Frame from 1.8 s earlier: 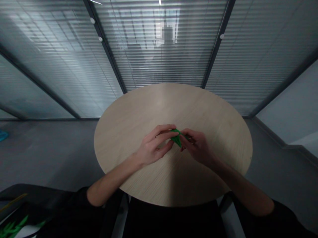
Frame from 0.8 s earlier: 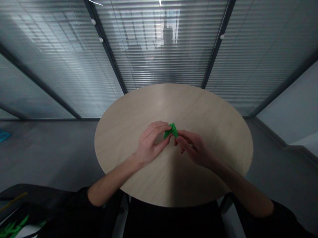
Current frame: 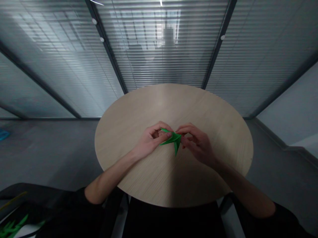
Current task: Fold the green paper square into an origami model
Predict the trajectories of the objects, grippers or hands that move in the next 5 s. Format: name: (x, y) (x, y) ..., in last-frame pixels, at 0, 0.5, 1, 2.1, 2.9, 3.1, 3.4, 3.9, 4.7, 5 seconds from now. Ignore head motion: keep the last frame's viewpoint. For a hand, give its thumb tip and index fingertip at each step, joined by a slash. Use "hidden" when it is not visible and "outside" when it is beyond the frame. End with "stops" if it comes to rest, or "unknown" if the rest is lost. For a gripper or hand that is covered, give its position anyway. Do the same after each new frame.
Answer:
left hand: (172, 134)/(172, 134) (174, 143)/(174, 127) (173, 138)/(176, 129) (175, 142)/(174, 136) (173, 137)/(172, 138) (173, 137)/(172, 136) (173, 138)/(172, 134) (171, 137)/(170, 134) (168, 132)/(162, 121) (167, 130)/(166, 120)

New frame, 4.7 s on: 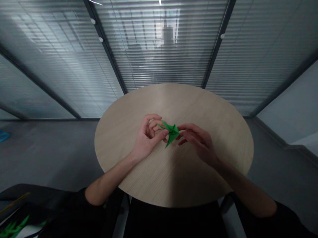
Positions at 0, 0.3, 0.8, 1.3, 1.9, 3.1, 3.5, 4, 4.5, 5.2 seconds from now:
green origami paper: (172, 133) (172, 134) (173, 134) (175, 132) (176, 134) (177, 135) (176, 137) stops
left hand: (168, 132)/(162, 121) (167, 129)/(166, 120) (167, 130)/(168, 122) (171, 135)/(168, 126) (174, 141)/(168, 126) (173, 139)/(175, 137) (173, 138)/(175, 136) (172, 137)/(176, 135) (172, 137)/(175, 137) (170, 137)/(170, 134)
right hand: (183, 134)/(178, 130) (179, 135)/(178, 131) (181, 133)/(179, 128) (185, 134)/(183, 127) (180, 135)/(179, 133) (180, 136)/(178, 135) (179, 138)/(177, 136) (179, 138)/(177, 136) (179, 137)/(178, 137) (179, 137)/(178, 139)

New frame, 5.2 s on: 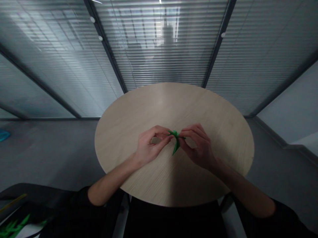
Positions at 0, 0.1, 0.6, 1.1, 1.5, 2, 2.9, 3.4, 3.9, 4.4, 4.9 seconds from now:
left hand: (171, 137)/(170, 135) (171, 137)/(170, 135) (171, 139)/(172, 138) (171, 138)/(172, 139) (171, 138)/(172, 138) (170, 137)/(171, 138) (169, 137)/(171, 138) (174, 141)/(175, 138) stops

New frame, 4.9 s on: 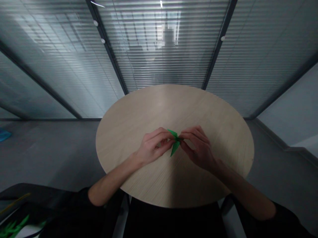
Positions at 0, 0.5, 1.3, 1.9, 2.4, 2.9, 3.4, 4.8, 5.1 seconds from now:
green origami paper: (176, 141) (177, 142) (177, 138) (179, 132) (174, 133) (174, 133) (174, 135) (177, 135) (178, 135)
left hand: (174, 143)/(176, 140) (175, 145)/(177, 141) (173, 142)/(175, 139) (174, 141)/(173, 133) (177, 141)/(174, 138) (175, 136)/(171, 134) (176, 136)/(173, 134) (174, 132)/(168, 135) (171, 134)/(168, 133)
right hand: (180, 141)/(178, 140) (179, 142)/(177, 142) (182, 139)/(177, 133) (182, 134)/(179, 134) (178, 136)/(180, 136) (182, 136)/(186, 132) (178, 139)/(180, 128) (182, 136)/(183, 131) (184, 135)/(185, 130)

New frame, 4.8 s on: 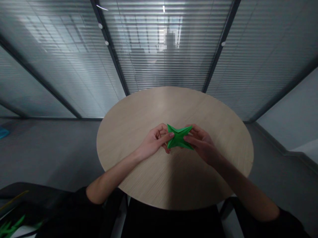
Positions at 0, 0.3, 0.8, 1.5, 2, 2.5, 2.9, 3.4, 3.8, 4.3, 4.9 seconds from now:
left hand: (176, 134)/(170, 136) (173, 135)/(170, 134) (173, 143)/(175, 140) (168, 137)/(174, 134) (168, 139)/(174, 135) (166, 139)/(173, 135) (168, 139)/(174, 134) (168, 141)/(176, 135) (169, 143)/(175, 139) (174, 144)/(178, 140) (175, 143)/(176, 143)
right hand: (184, 137)/(184, 132) (185, 137)/(186, 132) (186, 134)/(188, 132) (185, 139)/(181, 136) (188, 140)/(186, 137) (188, 140)/(192, 133) (187, 141)/(185, 132) (186, 139)/(181, 133) (184, 140)/(181, 138) (182, 142)/(180, 142) (181, 143)/(180, 144)

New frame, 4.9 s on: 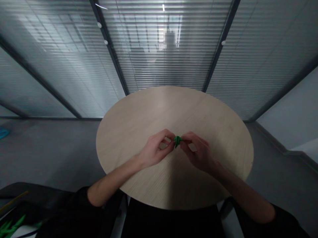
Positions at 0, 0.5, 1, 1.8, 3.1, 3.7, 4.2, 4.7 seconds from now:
left hand: (175, 143)/(176, 143) (177, 142)/(177, 140) (179, 142)/(177, 139) (179, 139)/(176, 142) (177, 140)/(174, 148) (177, 139)/(172, 148) stops
right hand: (181, 143)/(179, 144) (179, 140)/(180, 144) (178, 140)/(181, 139) (177, 141)/(179, 147) (176, 144)/(177, 151) (172, 149)/(172, 155) (172, 150)/(172, 156) (171, 148)/(169, 155)

